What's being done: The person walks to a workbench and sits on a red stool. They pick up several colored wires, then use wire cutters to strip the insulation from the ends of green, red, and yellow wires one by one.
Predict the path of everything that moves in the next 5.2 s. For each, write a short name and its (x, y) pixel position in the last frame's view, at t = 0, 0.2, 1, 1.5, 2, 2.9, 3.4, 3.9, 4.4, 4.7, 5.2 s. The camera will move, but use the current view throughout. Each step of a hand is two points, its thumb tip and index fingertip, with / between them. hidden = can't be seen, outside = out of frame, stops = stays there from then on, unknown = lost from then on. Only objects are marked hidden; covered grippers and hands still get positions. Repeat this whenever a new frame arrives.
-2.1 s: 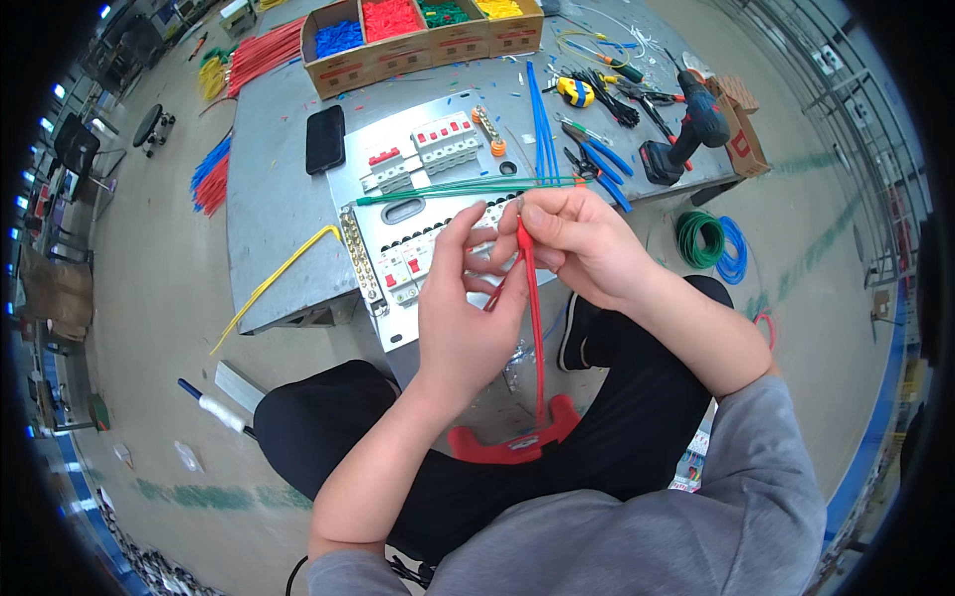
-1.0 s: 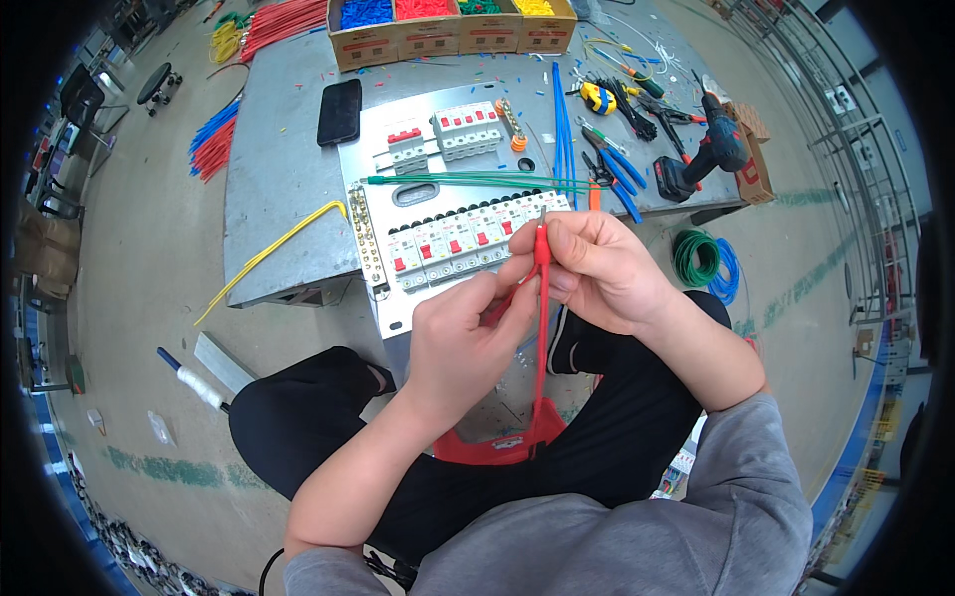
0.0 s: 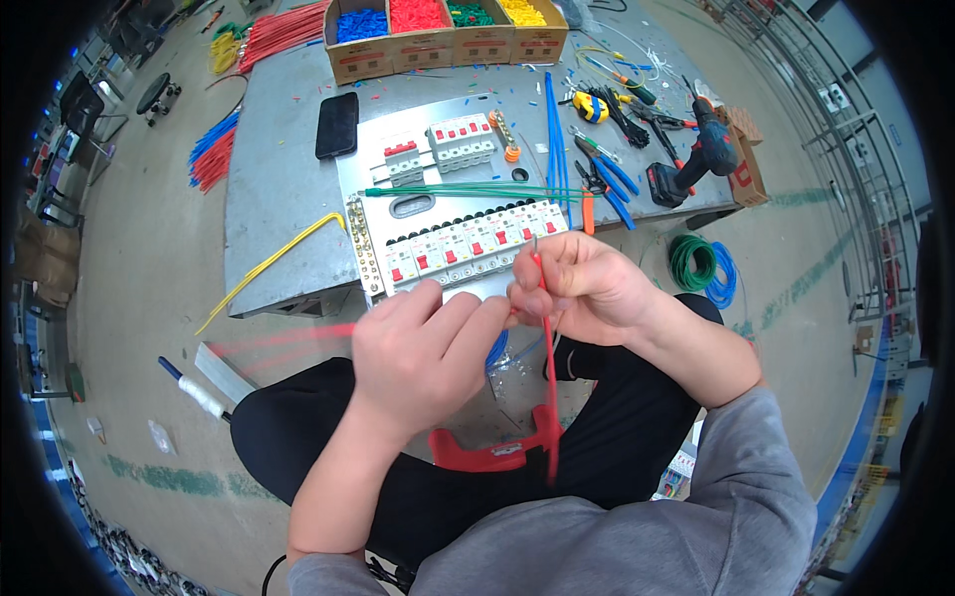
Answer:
red wire bundle: (549, 346) (538, 353) (520, 335) (539, 308) (399, 324) (414, 315) (452, 319) (423, 309) (404, 291) (422, 279) (405, 251)
left hand: (489, 315)/(489, 310) (483, 319)/(476, 318) (474, 261)/(467, 268) (543, 306)/(521, 224) (497, 323)/(517, 247) (501, 299)/(499, 289) (532, 315)/(532, 296) (518, 319)/(505, 318) (510, 315)/(478, 323) (523, 286)/(496, 299) (521, 261)/(478, 275)
right hand: (554, 253)/(523, 281) (537, 267)/(504, 287) (533, 220)/(505, 232) (556, 228)/(517, 250) (562, 255)/(531, 296) (550, 243)/(531, 267) (579, 252)/(532, 267) (580, 262)/(558, 298) (549, 275)/(542, 294) (558, 247)/(541, 264) (559, 224)/(533, 236)

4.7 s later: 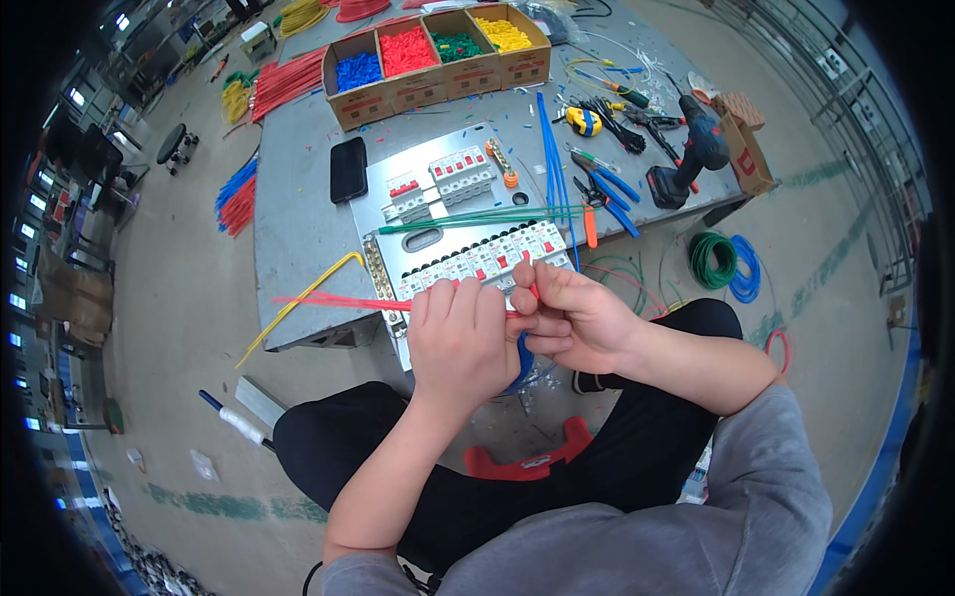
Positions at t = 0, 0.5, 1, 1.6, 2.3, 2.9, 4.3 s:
red wire bundle: (418, 307) (400, 285) (398, 291) (414, 271) (307, 283) stops
green wire bundle: (482, 219) (482, 219) (482, 219) (482, 219) (482, 219) (469, 217) (561, 278)
left hand: (513, 306)/(488, 319) (506, 283)/(470, 299) (526, 295)/(475, 307) (416, 283)/(416, 272) (339, 273)/(312, 261) (417, 250)/(407, 268) (549, 311)/(566, 311)
right hand: (539, 267)/(525, 285) (534, 247)/(511, 261) (543, 261)/(524, 276) (572, 185)/(539, 192) (570, 210)/(558, 193) (561, 201)/(554, 198) (589, 191)/(546, 186)

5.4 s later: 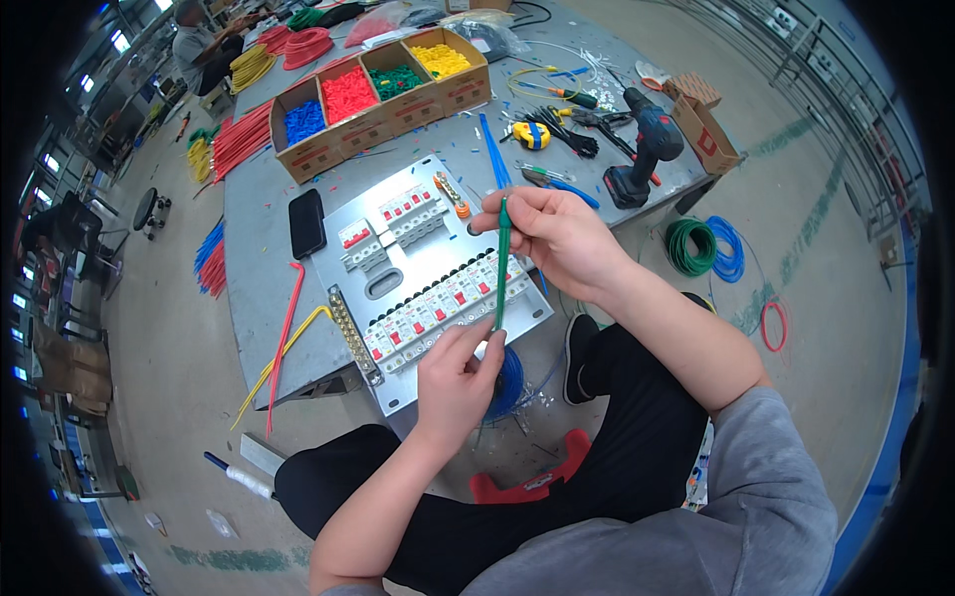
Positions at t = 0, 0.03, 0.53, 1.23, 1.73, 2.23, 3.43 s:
green wire bundle: (500, 305) (505, 307) (505, 329) (495, 328) (490, 340) (479, 362) (333, 336)
left hand: (499, 338)/(492, 319) (500, 337)/(493, 320) (506, 354)/(500, 355) (498, 347)/(486, 357) (422, 325)/(418, 320) (453, 337)/(447, 325) (439, 337)/(428, 336)
right hand: (509, 198)/(480, 208) (509, 198)/(481, 210) (505, 218)/(472, 235) (508, 230)/(483, 246) (522, 243)/(482, 261) (483, 276)/(446, 296) (473, 298)/(472, 288)

